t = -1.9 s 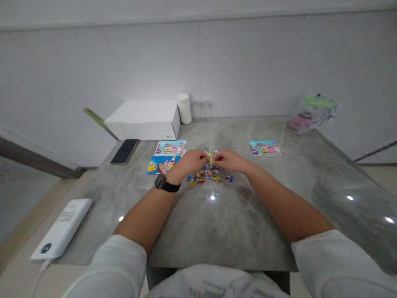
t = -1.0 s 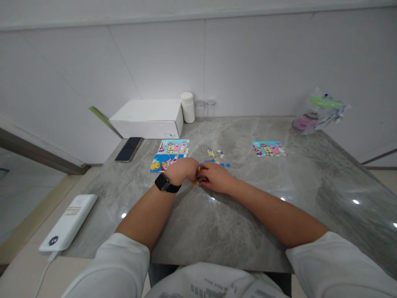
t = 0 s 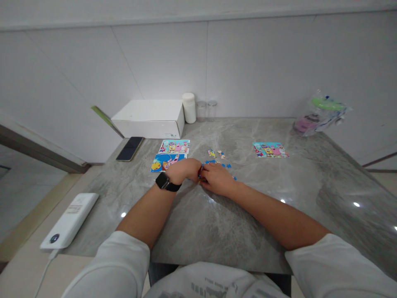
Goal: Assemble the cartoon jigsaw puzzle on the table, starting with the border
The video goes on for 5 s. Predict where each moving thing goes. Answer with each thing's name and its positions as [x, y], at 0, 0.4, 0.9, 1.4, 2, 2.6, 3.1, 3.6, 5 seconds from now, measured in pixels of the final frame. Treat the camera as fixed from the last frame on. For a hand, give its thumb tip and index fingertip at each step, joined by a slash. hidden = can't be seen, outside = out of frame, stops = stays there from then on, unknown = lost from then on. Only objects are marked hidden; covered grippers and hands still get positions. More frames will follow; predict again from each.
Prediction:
left hand: [195, 181]/[197, 177] [196, 180]/[198, 175] [200, 176]/[200, 173] [199, 173]/[201, 171] [198, 178]/[200, 175] [199, 177]/[200, 178] [206, 164]/[207, 166] [203, 166]/[205, 166] [207, 164]/[211, 163]
right hand: [201, 183]/[202, 178] [203, 178]/[203, 176] [205, 177]/[205, 175] [205, 177]/[206, 174] [205, 179]/[205, 176] [206, 178]/[206, 178] [212, 166]/[214, 167] [226, 161]/[225, 160] [221, 169]/[220, 169]

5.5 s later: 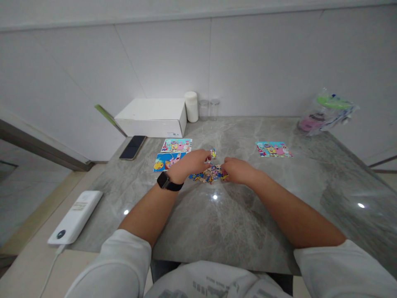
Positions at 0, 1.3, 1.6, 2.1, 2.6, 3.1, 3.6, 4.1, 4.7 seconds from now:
left hand: [210, 166]/[210, 161] [194, 173]/[195, 163] [201, 177]/[204, 172] [204, 155]/[206, 150] [211, 153]/[210, 157] [210, 151]/[211, 158] [206, 156]/[211, 152] [208, 158]/[215, 151] [217, 196]/[217, 161]
right hand: [225, 181]/[225, 176] [240, 173]/[236, 165] [232, 179]/[229, 175] [214, 156]/[214, 153] [214, 152]/[215, 151] [215, 148]/[217, 148] [216, 153]/[214, 151] [220, 154]/[213, 153] [224, 184]/[220, 163]

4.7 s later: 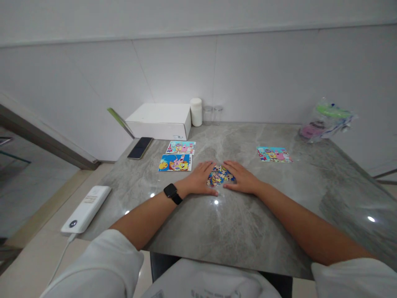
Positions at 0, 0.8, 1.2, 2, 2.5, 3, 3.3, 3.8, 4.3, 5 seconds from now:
pile of blue and yellow jigsaw pieces: [220, 175] [216, 172] [219, 172] [215, 172] [221, 172] [221, 158] [216, 146] [214, 144] stops
left hand: [217, 196]/[218, 163] [215, 180]/[210, 160] [220, 187]/[216, 160] [203, 177]/[209, 164] [233, 187]/[229, 164] [230, 166]/[228, 155] [223, 153]/[221, 145] [220, 147]/[221, 143] [221, 148]/[217, 139] [222, 152]/[226, 147]
right hand: [224, 186]/[221, 165] [229, 175]/[226, 165] [226, 177]/[224, 166] [226, 180]/[219, 172] [237, 173]/[231, 161] [239, 168]/[235, 159] [239, 168]/[236, 160] [239, 170]/[235, 162] [238, 169]/[233, 163] [275, 153]/[275, 146]

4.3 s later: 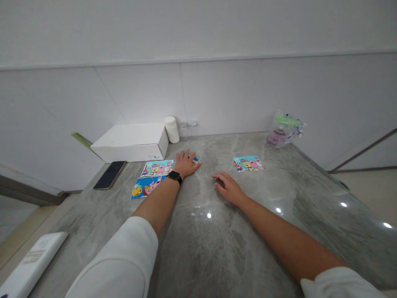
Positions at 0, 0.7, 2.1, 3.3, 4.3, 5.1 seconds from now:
turquoise and pink cartoon jigsaw puzzle: [249, 163] [248, 163] [200, 198] [200, 203] stops
left hand: [200, 163]/[196, 154] [198, 170]/[202, 163] [192, 196]/[194, 186] [196, 191]/[192, 195] [196, 188]/[191, 190] [195, 186]/[193, 184]
right hand: [217, 184]/[212, 178] [249, 162]/[249, 155] [208, 196]/[205, 186] [205, 186]/[200, 188] [200, 182]/[200, 183] [201, 181]/[200, 182]

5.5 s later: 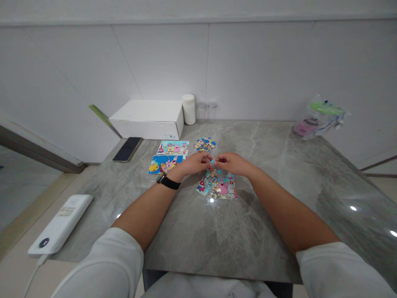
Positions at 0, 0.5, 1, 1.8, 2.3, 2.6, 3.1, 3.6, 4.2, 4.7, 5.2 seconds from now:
turquoise and pink cartoon jigsaw puzzle: [218, 185] [218, 187] [218, 186] [219, 185] [219, 185] [219, 185] [219, 185] [219, 185] [219, 185] [225, 187] [227, 187]
left hand: [213, 167]/[213, 164] [208, 177]/[201, 176] [200, 177]/[201, 176] [213, 166]/[209, 169] [215, 164]/[211, 166] [214, 163]/[212, 166] [212, 165]/[212, 165] [209, 167]/[212, 167] [212, 174]/[213, 174] [222, 185]/[220, 177] [225, 196]/[221, 180]
right hand: [213, 164]/[217, 168] [214, 173]/[213, 170] [215, 174]/[212, 172] [215, 168]/[213, 165] [215, 166]/[214, 163] [215, 165]/[215, 161] [221, 163]/[217, 161] [225, 168]/[223, 167] [228, 172]/[227, 169] [231, 176]/[228, 176] [233, 182]/[233, 181]

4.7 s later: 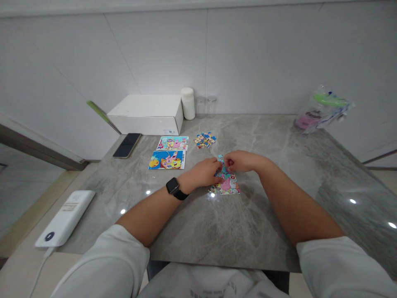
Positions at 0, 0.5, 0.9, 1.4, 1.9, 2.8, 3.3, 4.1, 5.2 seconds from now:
left hand: [223, 180]/[220, 172] [225, 190]/[222, 175] [223, 186]/[222, 177] [219, 174]/[221, 174] [222, 185]/[226, 176] [225, 184]/[224, 187] [222, 179]/[223, 179] [219, 171]/[219, 171] [223, 174]/[223, 177]
right hand: [231, 171]/[228, 170] [233, 177]/[233, 175] [233, 178]/[230, 176] [234, 173]/[233, 170] [235, 186]/[235, 181] [229, 178]/[229, 173] [229, 174]/[231, 171] [227, 173]/[229, 170] [234, 169]/[233, 167]

